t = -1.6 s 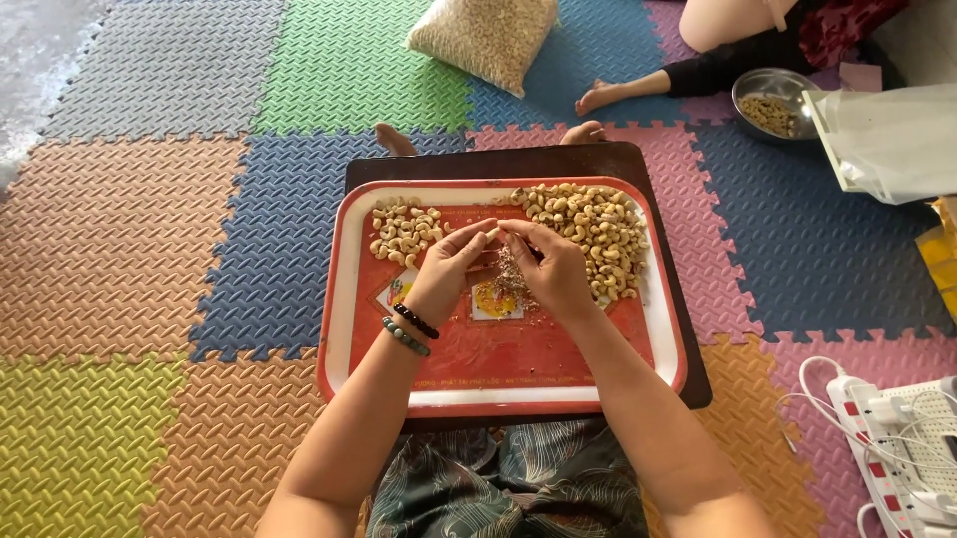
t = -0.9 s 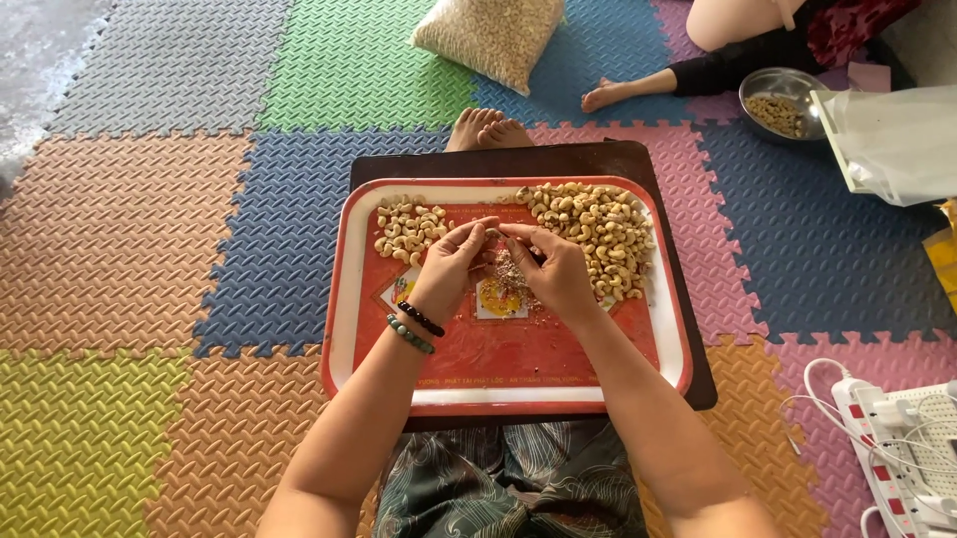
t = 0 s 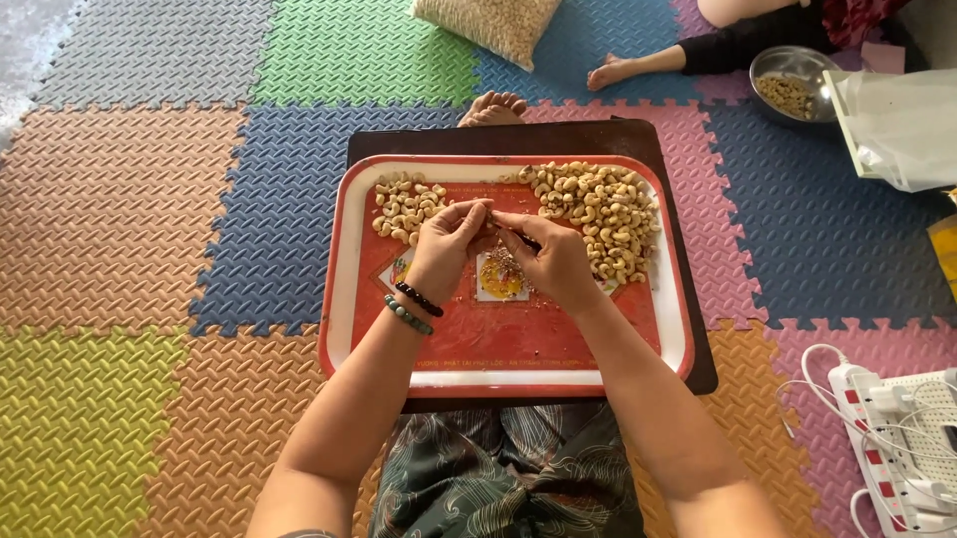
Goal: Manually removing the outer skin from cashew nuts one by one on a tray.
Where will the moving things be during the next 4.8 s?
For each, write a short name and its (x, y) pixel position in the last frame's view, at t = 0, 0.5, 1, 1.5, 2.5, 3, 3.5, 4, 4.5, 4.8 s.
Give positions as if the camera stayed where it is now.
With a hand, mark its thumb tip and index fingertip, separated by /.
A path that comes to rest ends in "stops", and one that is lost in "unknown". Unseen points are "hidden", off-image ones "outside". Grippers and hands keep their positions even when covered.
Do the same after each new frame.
left hand: (475, 207)/(485, 203) (491, 219)/(488, 198) (491, 225)/(486, 198) (497, 230)/(490, 198) (501, 234)/(493, 202) (499, 234)/(493, 198) (499, 236)/(492, 203) (498, 235)/(493, 207) (490, 229)/(489, 203) (490, 227)/(489, 205)

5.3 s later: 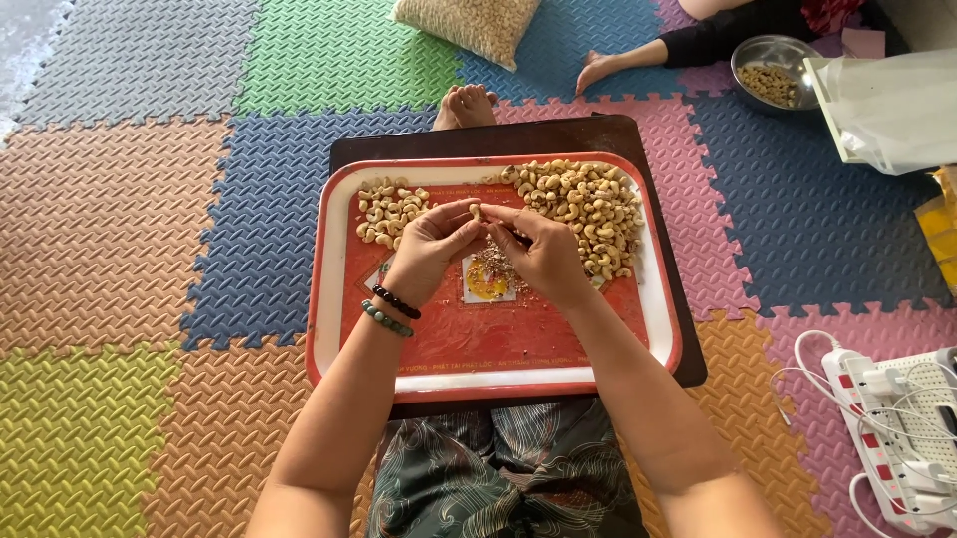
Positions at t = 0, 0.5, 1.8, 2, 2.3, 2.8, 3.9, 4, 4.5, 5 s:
small dark peeling knife: (516, 233) (515, 235) (522, 224) (514, 232) (514, 232) (519, 228) (520, 226) (521, 227) (532, 223) (545, 214)
cashew nut: (476, 211) (478, 212) (486, 218) (475, 211) (474, 210) (483, 217) (485, 219) (484, 217) (477, 217) (423, 206)
left hand: (473, 224)/(473, 200) (475, 226)/(473, 202) (472, 226)/(479, 202) (470, 221)/(473, 197) (470, 222)/(471, 200) (476, 227)/(477, 206) (475, 229)/(479, 203) (470, 223)/(480, 202) (461, 212)/(481, 208) (437, 204)/(434, 193)
right hand: (487, 227)/(478, 209) (486, 227)/(477, 208) (494, 219)/(488, 204) (485, 227)/(480, 206) (481, 225)/(476, 203) (488, 218)/(484, 208) (493, 219)/(485, 205) (495, 217)/(489, 204) (508, 208)/(501, 194) (532, 215)/(533, 176)

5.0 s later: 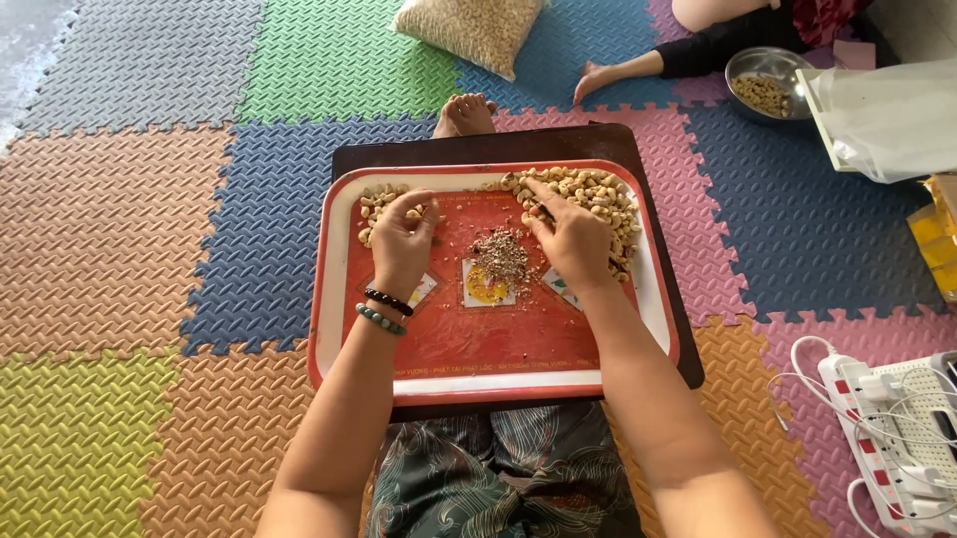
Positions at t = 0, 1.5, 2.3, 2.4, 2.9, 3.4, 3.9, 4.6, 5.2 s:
small dark peeling knife: (544, 215) (509, 242) stops
cashew nut: hidden (464, 217) (466, 216) (467, 217) (469, 215) (476, 216) (480, 221) stops
left hand: (437, 206)/(434, 195) (457, 225)/(459, 206) (457, 226)/(461, 207) (458, 226)/(462, 208) (462, 222)/(466, 210) (470, 224)/(470, 206) (477, 232)/(476, 210) stops
right hand: (531, 216)/(532, 178) (480, 238)/(472, 224) (479, 239)/(469, 226) (480, 239)/(470, 227) (481, 233)/(471, 223) (486, 234)/(479, 218) (487, 235)/(484, 213) (502, 226)/(493, 211) (488, 236)/(482, 221)

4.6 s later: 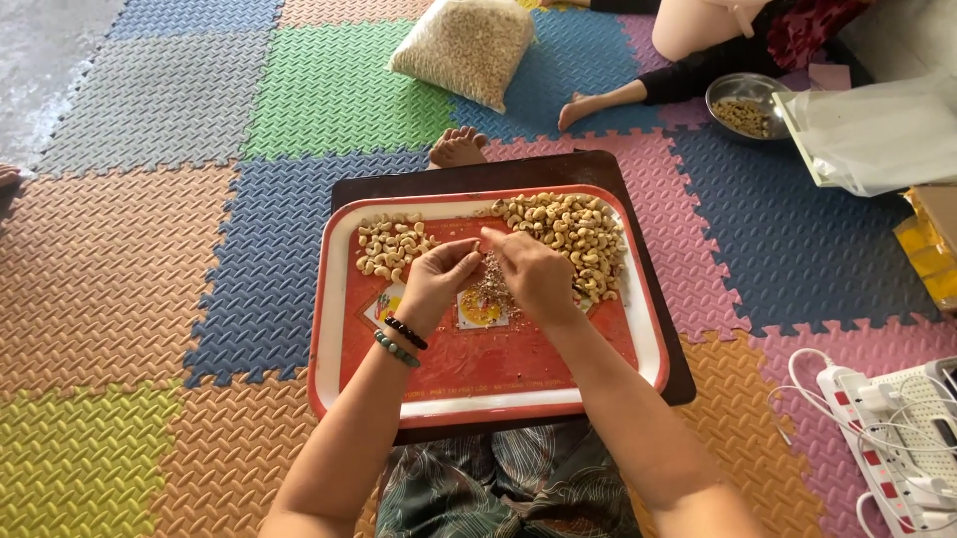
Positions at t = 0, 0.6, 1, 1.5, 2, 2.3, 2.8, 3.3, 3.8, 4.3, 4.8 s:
small dark peeling knife: (503, 261) (502, 262) (506, 257) (505, 257) (502, 262) (503, 262) (506, 264) (505, 265) (518, 252) (530, 240) hidden
left hand: (472, 255)/(472, 241) (471, 254)/(471, 238) (469, 252)/(473, 239) (466, 252)/(471, 232) (469, 255)/(475, 241) (468, 252)/(474, 242) (460, 248)/(466, 234) (462, 245)/(469, 237) (462, 246)/(471, 243) (475, 252)/(474, 234) (436, 239)/(436, 214)
right hand: (494, 249)/(485, 235) (480, 258)/(474, 245) (483, 250)/(477, 238) (481, 256)/(472, 232) (482, 261)/(474, 240) (485, 256)/(479, 239) (483, 262)/(476, 251) (477, 261)/(469, 240) (490, 259)/(475, 242) (511, 232)/(505, 212) (531, 236)/(536, 185)

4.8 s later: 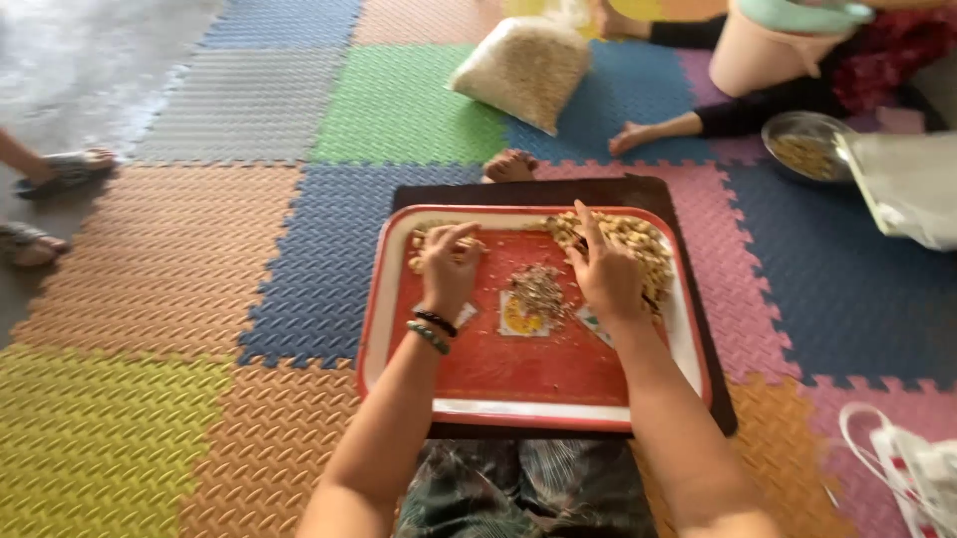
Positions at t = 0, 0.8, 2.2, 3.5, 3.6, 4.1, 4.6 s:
small dark peeling knife: hidden hidden (559, 247) (538, 266) stops
left hand: (477, 247)/(480, 224) (505, 265)/(522, 244) (509, 252)/(511, 239) stops
right hand: (570, 251)/(580, 202) (557, 257)/(562, 217) (541, 238)/(536, 220) (514, 262)/(512, 245) stops

